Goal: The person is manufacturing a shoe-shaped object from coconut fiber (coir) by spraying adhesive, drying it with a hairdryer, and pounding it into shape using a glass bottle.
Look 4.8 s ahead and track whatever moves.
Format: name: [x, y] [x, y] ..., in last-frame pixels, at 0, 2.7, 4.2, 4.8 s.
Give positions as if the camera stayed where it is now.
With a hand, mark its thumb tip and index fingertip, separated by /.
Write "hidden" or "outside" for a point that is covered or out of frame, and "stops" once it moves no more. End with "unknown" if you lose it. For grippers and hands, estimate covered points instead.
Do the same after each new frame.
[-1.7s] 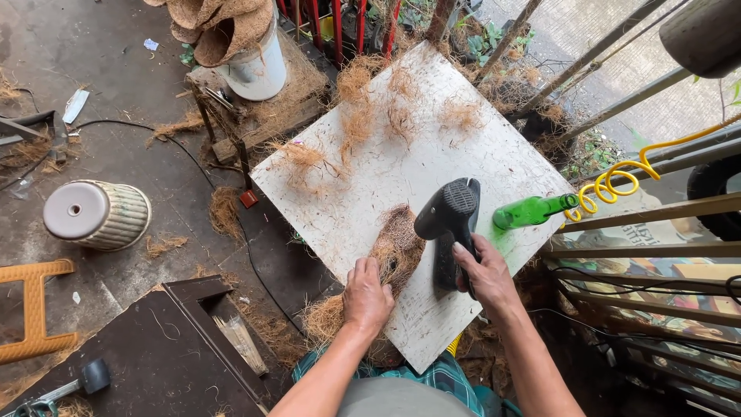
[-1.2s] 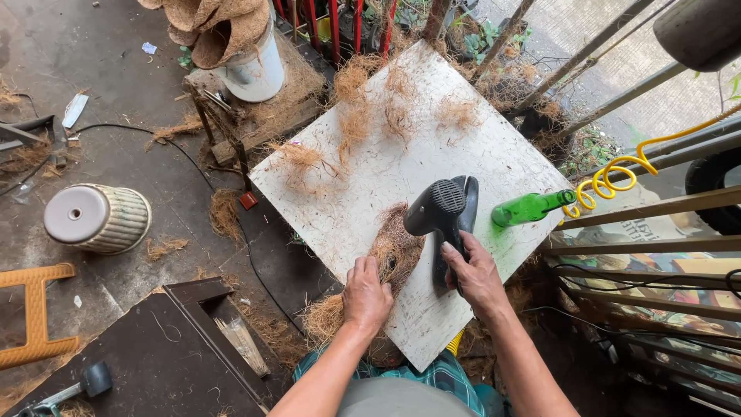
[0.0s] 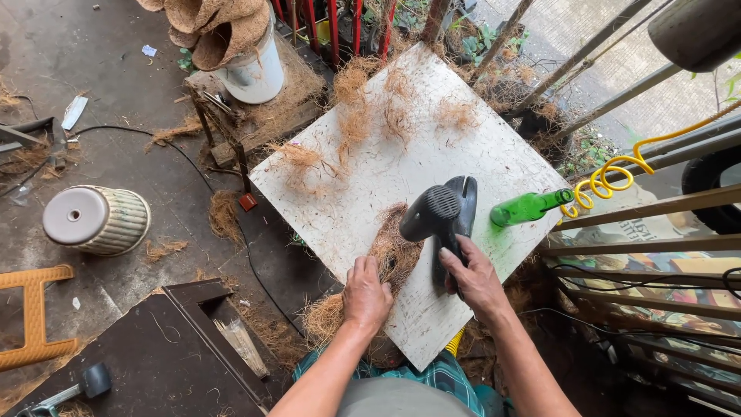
black hair dryer: [434, 218] outside outside outside
coconut fiber shoe form: [389, 254] hidden [505, 233] [407, 253]
left hand: [382, 283]/[378, 265] outside [639, 303]/[633, 261] [396, 282]/[354, 236]
right hand: [441, 249]/[440, 239] outside outside [583, 169]/[566, 169]

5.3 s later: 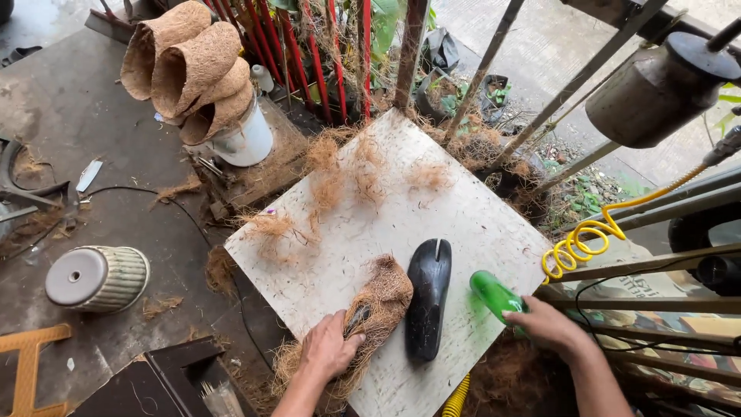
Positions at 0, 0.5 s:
green glass bottle: [498, 298] [437, 293]
right hand: [513, 317]/[518, 306] [426, 339]/[430, 310]

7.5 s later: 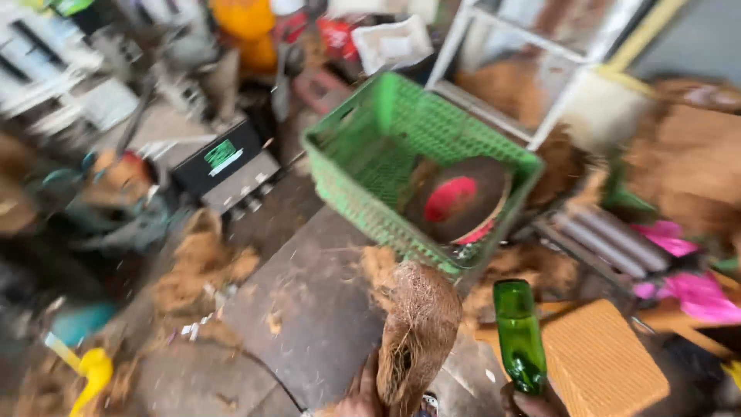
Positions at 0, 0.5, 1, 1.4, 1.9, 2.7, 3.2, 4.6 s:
coconut fiber shoe form: hidden hidden [310, 348] [320, 345] [329, 341] [339, 341] [342, 346] [344, 350]
green glass bottle: hidden hidden [360, 274] [343, 286] [346, 283] [354, 295] [347, 292] [357, 312]

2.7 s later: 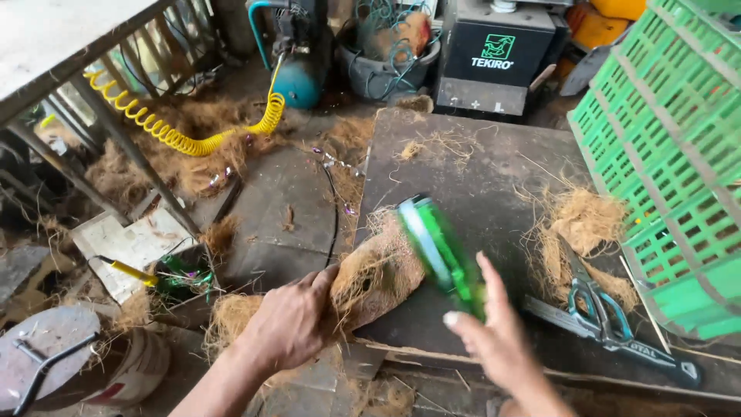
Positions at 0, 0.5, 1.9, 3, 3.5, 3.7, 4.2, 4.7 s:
coconut fiber shoe form: [365, 281] [359, 294] [357, 297] [333, 296] [350, 285] stops
green glass bottle: [440, 255] [435, 245] [421, 278] [401, 255] [444, 232] [462, 237] [433, 243] [446, 234]
left hand: [331, 308]/[330, 263] [317, 306]/[335, 260] [331, 315]/[340, 269] [346, 323]/[348, 273] [345, 311]/[346, 266] [345, 319]/[350, 272] [344, 303]/[346, 258] [324, 306]/[329, 278]
right hand: [451, 319]/[481, 250] [465, 282]/[461, 238] [443, 342]/[455, 291] [442, 309]/[441, 247] [472, 282]/[482, 239] [504, 258]/[487, 229] [468, 290]/[469, 234] [458, 275]/[476, 240]

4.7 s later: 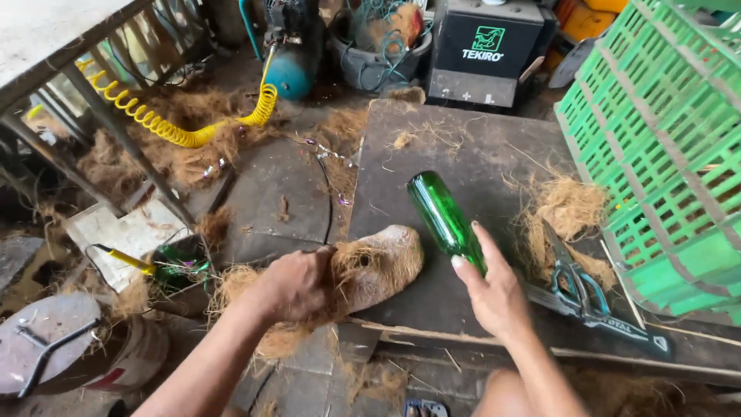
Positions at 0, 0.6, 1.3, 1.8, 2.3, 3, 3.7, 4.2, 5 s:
coconut fiber shoe form: [353, 276] [357, 278] [452, 201] [494, 295] [490, 362] [408, 352] [407, 396] [414, 395] [388, 297]
green glass bottle: [446, 220] [418, 230] [565, 140] [630, 222] [523, 222] [343, 222] [370, 310] [393, 271] [442, 373]
left hand: [327, 295]/[330, 267] [361, 298]/[332, 258] [437, 315]/[385, 249] [464, 362]/[439, 339] [372, 337]/[394, 279] [264, 372]/[310, 321] outside/[369, 380] [373, 406]/[402, 363] [345, 343]/[361, 312]
right hand: [459, 259]/[476, 226] [451, 279]/[459, 235] [492, 245]/[501, 241] [542, 323]/[534, 285] [509, 307]/[442, 304] [405, 256]/[403, 240] [422, 362]/[406, 317] [448, 316]/[452, 281] outside/[508, 351]

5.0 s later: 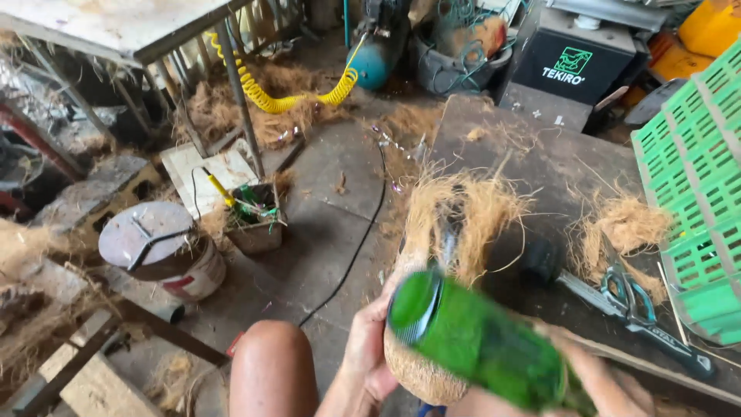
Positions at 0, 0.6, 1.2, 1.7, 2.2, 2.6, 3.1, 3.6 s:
coconut fiber shoe form: [446, 261] [419, 224] [392, 200] [389, 205] [392, 221] [413, 244] [450, 234] [441, 237]
green glass bottle: [480, 342] [527, 297] [500, 309] [492, 287] [476, 277] [508, 298] [459, 287] [492, 287]
left hand: [402, 291]/[418, 271] [397, 258]/[399, 223] [401, 256]/[381, 226] [391, 261]/[380, 235] [377, 263]/[382, 244] [381, 251]/[404, 241] [389, 249]/[420, 250] [393, 244]/[427, 239]
right hand: [542, 409]/[549, 331] [540, 357]/[534, 321] [501, 374]/[527, 329] [509, 359]/[520, 313] [501, 352]/[509, 300] [529, 379]/[554, 304] [511, 347]/[510, 285] [539, 365]/[555, 292]

